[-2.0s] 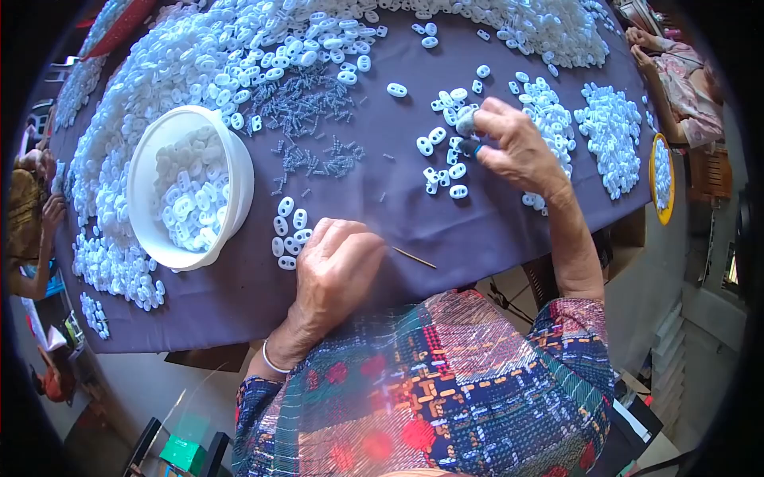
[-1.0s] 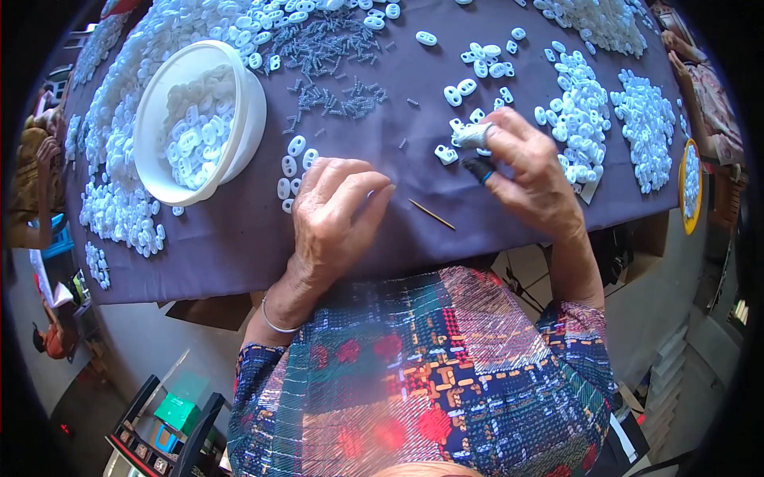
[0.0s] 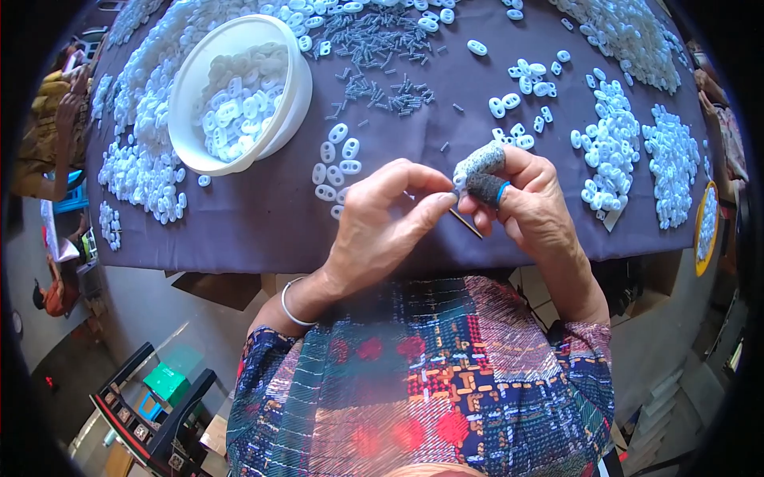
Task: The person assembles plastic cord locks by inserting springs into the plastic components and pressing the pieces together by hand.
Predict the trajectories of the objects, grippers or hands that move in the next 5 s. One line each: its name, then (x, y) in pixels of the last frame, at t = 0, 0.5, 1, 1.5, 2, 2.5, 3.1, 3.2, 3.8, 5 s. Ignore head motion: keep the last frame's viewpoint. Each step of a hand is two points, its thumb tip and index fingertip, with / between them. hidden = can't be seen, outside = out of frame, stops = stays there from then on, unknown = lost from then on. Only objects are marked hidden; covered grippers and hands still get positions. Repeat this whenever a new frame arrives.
small white plastic cord lock insert: (460, 182) (452, 200) (448, 201) (462, 192) (468, 179) (475, 167) (453, 176) (451, 178) (443, 189) (434, 188)
small metal spring: (445, 147) (445, 147) (445, 147) (445, 147) (445, 147) (445, 145) (442, 180) (441, 181) (438, 182) (427, 175)
left hand: (440, 200)/(439, 188) (440, 196)/(441, 203) (431, 190)/(435, 201) (420, 202)/(423, 210) (411, 218)/(405, 201) (437, 158)/(429, 145) (435, 195)/(428, 171) (433, 197)/(427, 171) (432, 199)/(428, 174) (424, 196)/(421, 164)
right hand: (478, 182)/(464, 173) (465, 190)/(457, 194) (473, 207)/(448, 179) (476, 205)/(470, 184) (494, 197)/(487, 176) (493, 196)/(496, 166) (466, 188)/(465, 184) (465, 190)/(464, 186) (477, 204)/(472, 189) (460, 195)/(450, 190)

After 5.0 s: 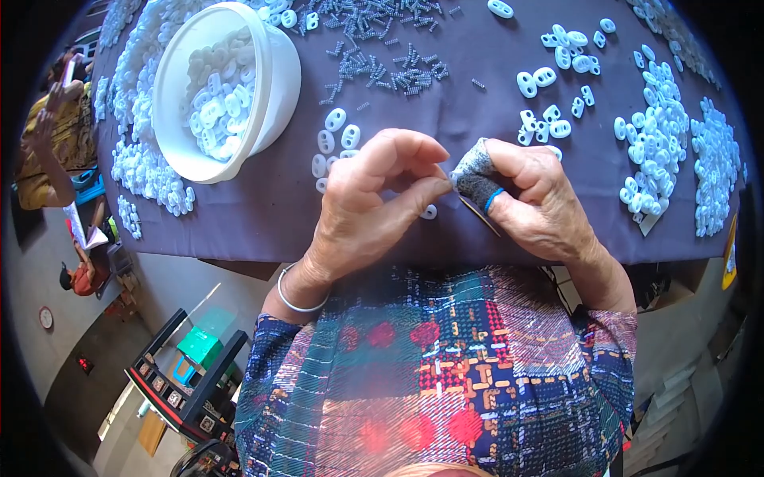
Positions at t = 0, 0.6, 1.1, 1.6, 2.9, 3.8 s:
small white plastic cord lock insert: (455, 176) (456, 169) (454, 174) (453, 168) (459, 163) (458, 161)
left hand: (442, 187)/(438, 151) (448, 183)/(438, 145) (442, 188)/(439, 157) (443, 178)/(435, 145) (445, 174)/(443, 147) (448, 184)/(434, 131)
right hand: (484, 187)/(473, 179) (480, 181)/(471, 176) (491, 191)/(475, 179) (479, 181)/(473, 172) (484, 178)/(474, 170) (475, 173)/(467, 170)

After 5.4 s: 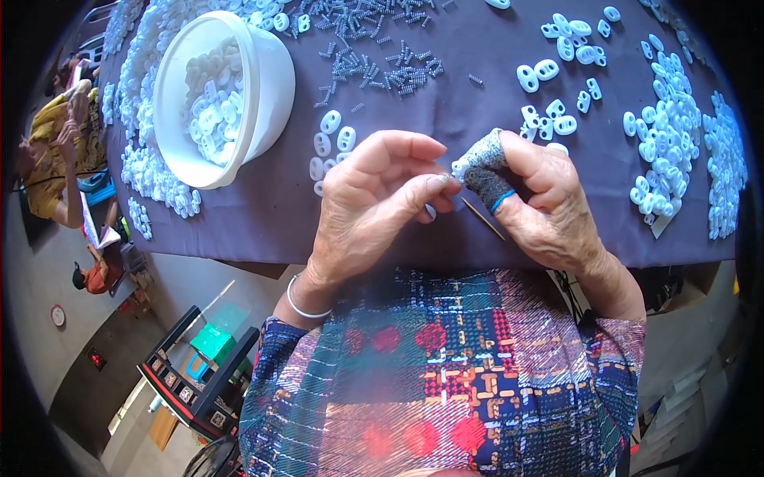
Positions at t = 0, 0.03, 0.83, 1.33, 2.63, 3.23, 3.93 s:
right hand: (495, 187)/(479, 172) (495, 189)/(479, 174) (489, 202)/(477, 179) (494, 192)/(473, 173) (497, 185)/(479, 166) (492, 187)/(478, 164) (488, 179)/(472, 163)

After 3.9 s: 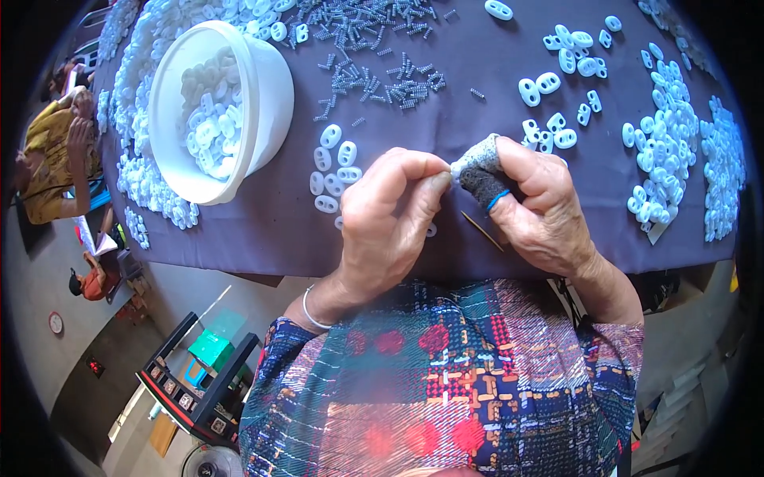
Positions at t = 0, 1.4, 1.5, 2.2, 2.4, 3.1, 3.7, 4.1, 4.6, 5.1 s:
small white plastic cord lock insert: (456, 171) (459, 172) (455, 173) (456, 168) (457, 165) (457, 173) (454, 172) (465, 166) (471, 172) (508, 152)
left hand: (436, 179)/(437, 171) (448, 184)/(445, 181) (449, 184)/(444, 181) (441, 182)/(444, 174) (436, 183)/(444, 173) (440, 184)/(443, 182) (444, 186)/(439, 177) (453, 182)/(454, 166) (451, 177)/(456, 169) (446, 190)/(453, 170)
right hand: (493, 190)/(477, 175) (491, 193)/(475, 179) (493, 196)/(476, 180) (491, 194)/(471, 177) (491, 193)/(473, 176) (493, 200)/(476, 173) (484, 196)/(474, 178) (488, 178)/(479, 169) (495, 191)/(485, 176) (527, 166)/(508, 146)

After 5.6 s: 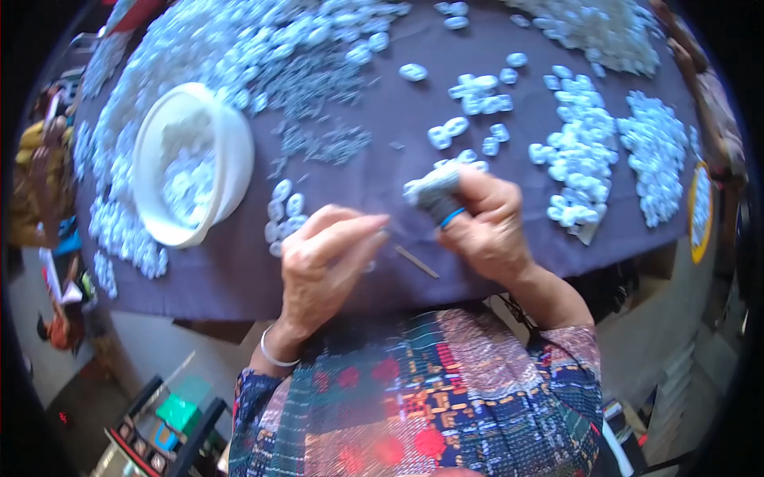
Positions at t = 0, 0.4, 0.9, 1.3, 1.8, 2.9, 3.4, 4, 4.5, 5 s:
small white plastic cord lock insert: (411, 190) (398, 196) hidden hidden hidden hidden (553, 120) stops
small metal spring: (387, 230) (384, 229) (390, 235) (395, 240) (401, 246) hidden hidden (411, 255) (407, 240) (394, 230)
small white plastic cord lock insert: hidden hidden hidden hidden hidden hidden hidden (446, 196) (416, 235) (398, 229)
left hand: (378, 237)/(382, 219) (377, 237)/(382, 217) (372, 241)/(378, 223) (381, 241)/(389, 227) (390, 254)/(393, 235) (414, 299)/(420, 279) (416, 298)/(422, 281) (397, 266)/(399, 252) (392, 248)/(394, 237) (381, 240)/(384, 224)
right hand: (427, 205)/(418, 192) (426, 219)/(419, 197) (497, 196)/(500, 172) (562, 151)/(569, 139) (506, 159)/(483, 123) (521, 141)/(501, 115) (493, 195)/(490, 173) (475, 202)/(454, 180) (432, 239)/(422, 221) (419, 245)/(404, 219)

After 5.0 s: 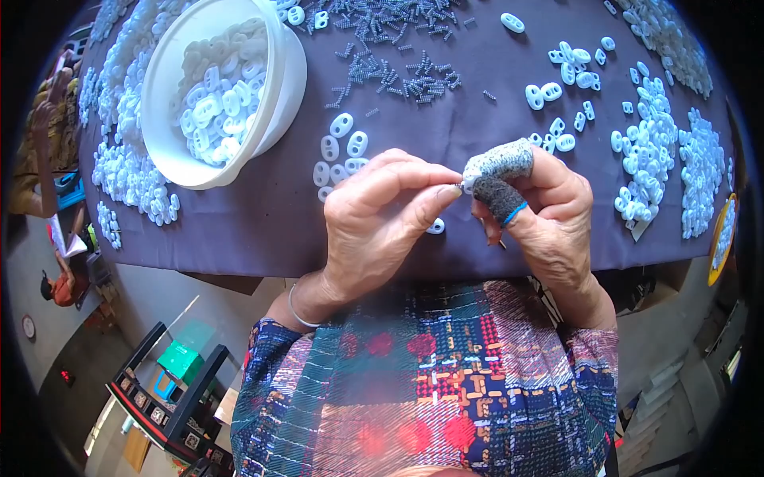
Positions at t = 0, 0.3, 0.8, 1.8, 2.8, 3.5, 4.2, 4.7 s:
small metal spring: (461, 186) (456, 182) (452, 177) (446, 169) (445, 170) (443, 172) (442, 175) (441, 164)
small white plastic cord lock insert: (468, 186) (462, 182) (454, 178) (454, 168) (454, 172) (455, 171) (449, 173) (450, 163)
left hand: (445, 196)/(450, 178) (444, 194)/(444, 174) (442, 191)/(435, 174) (432, 174)/(436, 166) (431, 171)/(435, 166) unknown
right hand: (489, 208)/(477, 176) (488, 210)/(475, 171) (481, 204)/(467, 173) (467, 181)/(461, 164) (478, 191)/(470, 173) (481, 192)/(471, 177) (480, 197)/(467, 168) (472, 182)/(458, 167)

